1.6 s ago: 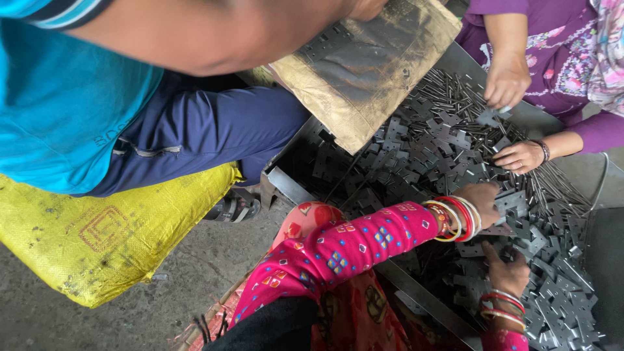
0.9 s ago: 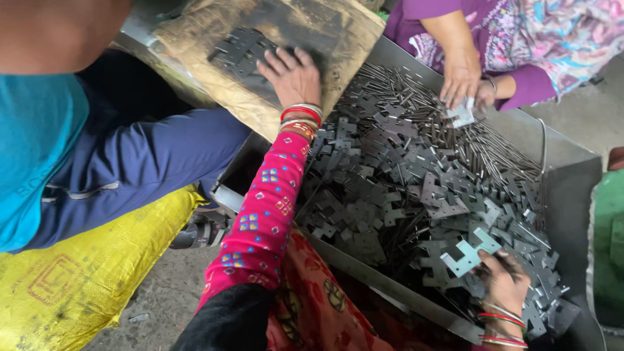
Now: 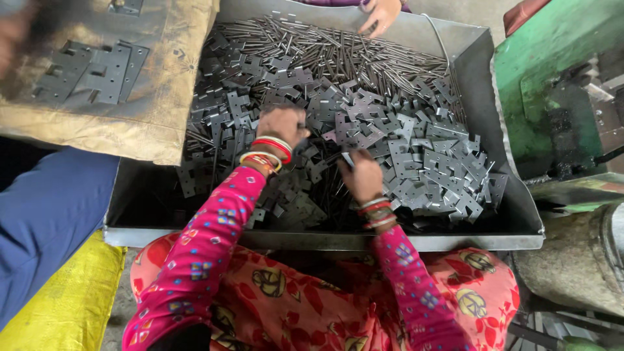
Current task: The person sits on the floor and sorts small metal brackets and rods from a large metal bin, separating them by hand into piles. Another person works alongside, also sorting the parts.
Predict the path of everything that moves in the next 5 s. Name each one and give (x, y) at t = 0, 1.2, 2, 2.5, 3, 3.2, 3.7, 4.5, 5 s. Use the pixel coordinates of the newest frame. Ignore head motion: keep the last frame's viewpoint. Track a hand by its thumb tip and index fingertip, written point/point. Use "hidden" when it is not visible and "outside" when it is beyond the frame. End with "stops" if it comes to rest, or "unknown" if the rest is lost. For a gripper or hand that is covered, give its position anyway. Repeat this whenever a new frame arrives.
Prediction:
notched metal hinge plate: (348, 159) (342, 132) (420, 121) (342, 169) (340, 167) (342, 166) (372, 160) (335, 158) (231, 71)
left hand: (306, 133)/(302, 123) (284, 120)/(283, 104) (261, 113)/(263, 106) (228, 92)/(229, 92) (172, 61)/(142, 30) (273, 130)/(272, 132) (286, 143)/(285, 139) (316, 161)/(321, 154) (229, 94)/(230, 81)
right hand: (340, 161)/(348, 153) (345, 148)/(352, 131) (425, 152)/(423, 137) (342, 174)/(353, 171) (341, 174)/(348, 169) (342, 173)/(347, 170) (355, 159)/(361, 158) (338, 156)/(334, 153) (347, 159)/(347, 154)

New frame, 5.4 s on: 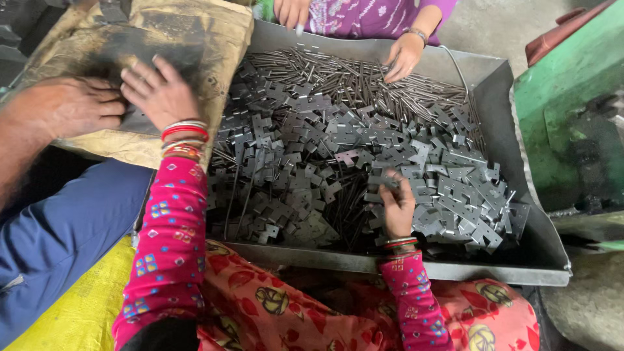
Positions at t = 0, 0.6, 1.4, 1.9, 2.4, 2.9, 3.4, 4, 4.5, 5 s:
notched metal hinge plate: (224, 94) (163, 92) (163, 92) (163, 92) hidden hidden hidden hidden hidden hidden
notched metal hinge plate: (390, 182) (414, 183) (437, 188) (362, 187) (322, 135) (159, 85) (155, 101) hidden hidden hidden
notched metal hinge plate: hidden hidden (332, 136) (357, 181) (312, 133) (153, 84) (142, 100) hidden hidden hidden
notched metal hinge plate: hidden hidden hidden hidden hidden hidden (385, 206) (411, 210) (363, 204) (375, 216)
notched metal hinge plate: hidden hidden hidden hidden hidden hidden hidden (359, 149) (372, 122) (354, 145)
left hand: (170, 75)/(150, 51) (308, 162)/(306, 158) (334, 140)/(334, 126) (351, 188)/(352, 180) (318, 158)/(323, 144) (158, 94)/(137, 78) (321, 181)/(322, 181) (344, 164)/(336, 161) (344, 145)/(338, 121) (337, 147)/(340, 146)
right hand: (383, 187)/(386, 173) (400, 178)/(402, 172) (429, 180)/(425, 182) (365, 187)/(361, 187) (376, 218)/(382, 198) (372, 214)/(386, 198) (377, 210)/(390, 202) (413, 193)/(404, 197) (367, 216)/(360, 206) (358, 227)/(356, 219)

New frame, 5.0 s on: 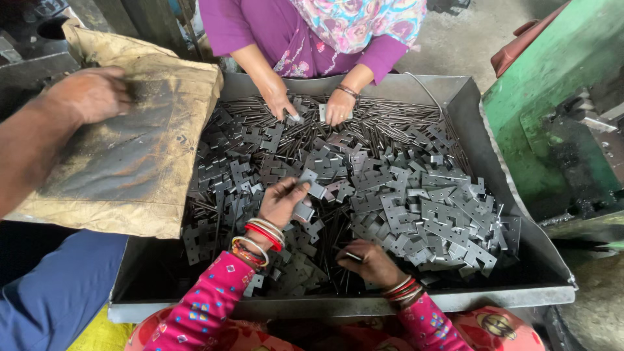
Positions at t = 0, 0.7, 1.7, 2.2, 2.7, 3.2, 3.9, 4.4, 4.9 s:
notched metal hinge plate: (351, 255) (384, 240) (137, 146) (138, 170) (138, 170) (138, 170) (138, 170) hidden hidden
notched metal hinge plate: (308, 193) (325, 206) (128, 147) (129, 172) (129, 172) (129, 172) (129, 172) hidden hidden
notched metal hinge plate: hidden hidden hidden (388, 202) (363, 204) (381, 210) (388, 225) (269, 165) (217, 166)
notched metal hinge plate: hidden hidden hidden hidden hidden (299, 191) (304, 181) (262, 166) (210, 167)
left hand: (306, 188)/(310, 186) (331, 208)/(333, 194) (134, 159)/(125, 155) (294, 228)/(283, 218) (302, 220)/(300, 213) (312, 191)/(298, 187) (299, 180)/(304, 178) (276, 180)/(273, 172) (171, 143)/(153, 129)
right hand: (342, 265)/(340, 257) (386, 224)/(377, 217) (357, 247)/(364, 228) (383, 206)/(389, 198) (354, 212)/(361, 197) (377, 206)/(368, 202) (411, 204)/(394, 209) (334, 221)/(352, 205) (364, 226)/(378, 217)

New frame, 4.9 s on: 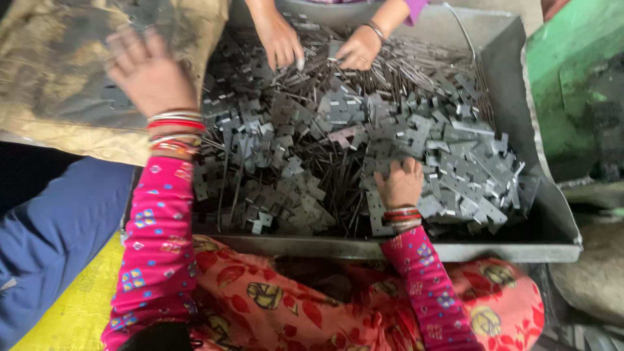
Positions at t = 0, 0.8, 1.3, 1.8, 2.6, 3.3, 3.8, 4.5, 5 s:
notched metal hinge plate: (226, 94) (128, 85) (128, 85) hidden hidden hidden hidden hidden hidden
notched metal hinge plate: (218, 94) (117, 86) (117, 86) hidden hidden hidden hidden hidden hidden
notched metal hinge plate: hidden (335, 183) (404, 177) (375, 171) (123, 89) (123, 89) (123, 89) hidden hidden
notched metal hinge plate: hidden hidden (319, 126) (371, 169) (110, 89) (110, 89) (110, 89) hidden hidden
notched metal hinge plate: hidden hidden hidden hidden hidden (373, 160) (383, 170) (284, 101) (107, 55)
notched metal hinge plate: hidden hidden hidden hidden hidden hidden (312, 110) (278, 101) (100, 58)
left hand: (174, 61)/(152, 40) (304, 167)/(306, 160) (298, 118)/(301, 102) (362, 184)/(361, 165) (208, 67)/(187, 49) (307, 161)/(302, 152) (314, 104)/(316, 106) (284, 114)/(287, 100) (94, 78)/(91, 66)
right hand: (376, 176)/(392, 169) (329, 193)/(343, 191) (403, 171)/(398, 172) (381, 163)/(358, 166) (367, 183)/(379, 173) (359, 158)/(364, 155) (391, 158)/(389, 157) (391, 180)/(415, 166) (395, 179)/(421, 168)

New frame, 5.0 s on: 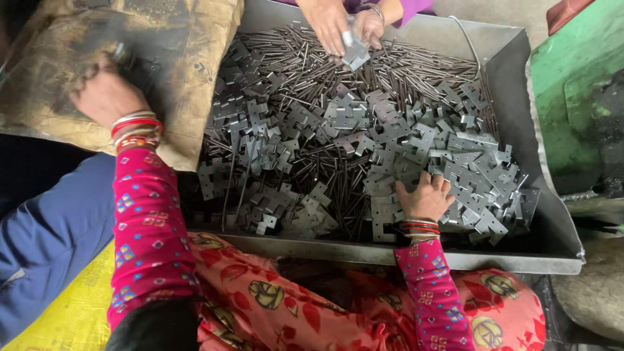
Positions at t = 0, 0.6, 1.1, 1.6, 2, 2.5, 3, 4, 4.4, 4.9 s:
notched metal hinge plate: (121, 55) (135, 88) hidden hidden hidden hidden hidden hidden hidden hidden
notched metal hinge plate: (114, 57) (121, 89) hidden hidden hidden hidden hidden hidden hidden hidden
notched metal hinge plate: (411, 175) (427, 177) (360, 169) (349, 164) (385, 172) (356, 159) (126, 70) (110, 89) (110, 89) hidden
notched metal hinge plate: hidden hidden hidden (336, 128) (326, 116) (351, 154) (104, 76) (103, 89) (103, 89) hidden
notched metal hinge plate: hidden hidden hidden hidden hidden hidden hidden (356, 181) (394, 181) (369, 190)
notched metal hinge plate: hidden hidden hidden hidden hidden hidden hidden (322, 163) (316, 123) (365, 188)
left hand: (108, 76)/(105, 65) (322, 156)/(304, 156) (323, 189)/(323, 183) (317, 102)/(332, 116) (322, 120)/(322, 98) (340, 166)/(339, 152) (134, 86)/(118, 65) (322, 178)/(317, 170) (323, 128)/(318, 110) (367, 188)/(365, 174)
right hand: (399, 185)/(425, 174) (460, 173)/(448, 164) (351, 170)/(364, 167) (339, 174)/(354, 174) (368, 167)/(370, 168) (373, 166)/(356, 165) (402, 194)/(423, 187) (346, 190)/(361, 186) (384, 180)/(390, 178) (381, 171)/(363, 181)

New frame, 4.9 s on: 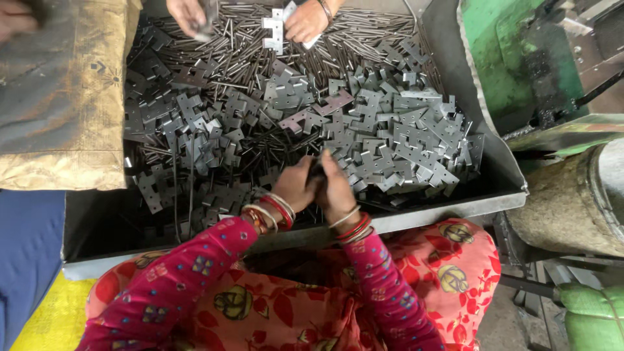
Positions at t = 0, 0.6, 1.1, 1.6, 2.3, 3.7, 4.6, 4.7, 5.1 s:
notched metal hinge plate: (317, 171) (12, 80) (5, 102) hidden hidden hidden hidden hidden hidden
notched metal hinge plate: (312, 170) outside outside hidden hidden hidden hidden hidden hidden
notched metal hinge plate: hidden (351, 163) (348, 170) (312, 181) (340, 182) (2, 107) hidden hidden hidden
notched metal hinge plate: hidden hidden hidden hidden (305, 152) outside hidden hidden hidden
notched metal hinge plate: hidden hidden hidden hidden hidden (369, 151) (372, 152) (356, 168) (317, 160)
notched metal hinge plate: hidden hidden hidden hidden hidden hidden (274, 131) (272, 123) (299, 147)
left hand: (316, 169)/(312, 154) (14, 101)/(3, 96) (282, 169)/(271, 160) (268, 168)/(265, 169) (317, 161)/(312, 144) (277, 190)/(276, 190) (264, 137)/(269, 127) (266, 128)/(275, 116) (289, 164)/(288, 147)
right hand: (326, 149)/(311, 163) (343, 183)/(343, 171) (366, 157)/(368, 149) (307, 190)/(314, 187) (356, 168)/(347, 164) (393, 137)/(377, 127) (361, 141)/(365, 140) (363, 145)/(358, 143) (311, 169)/(320, 159)

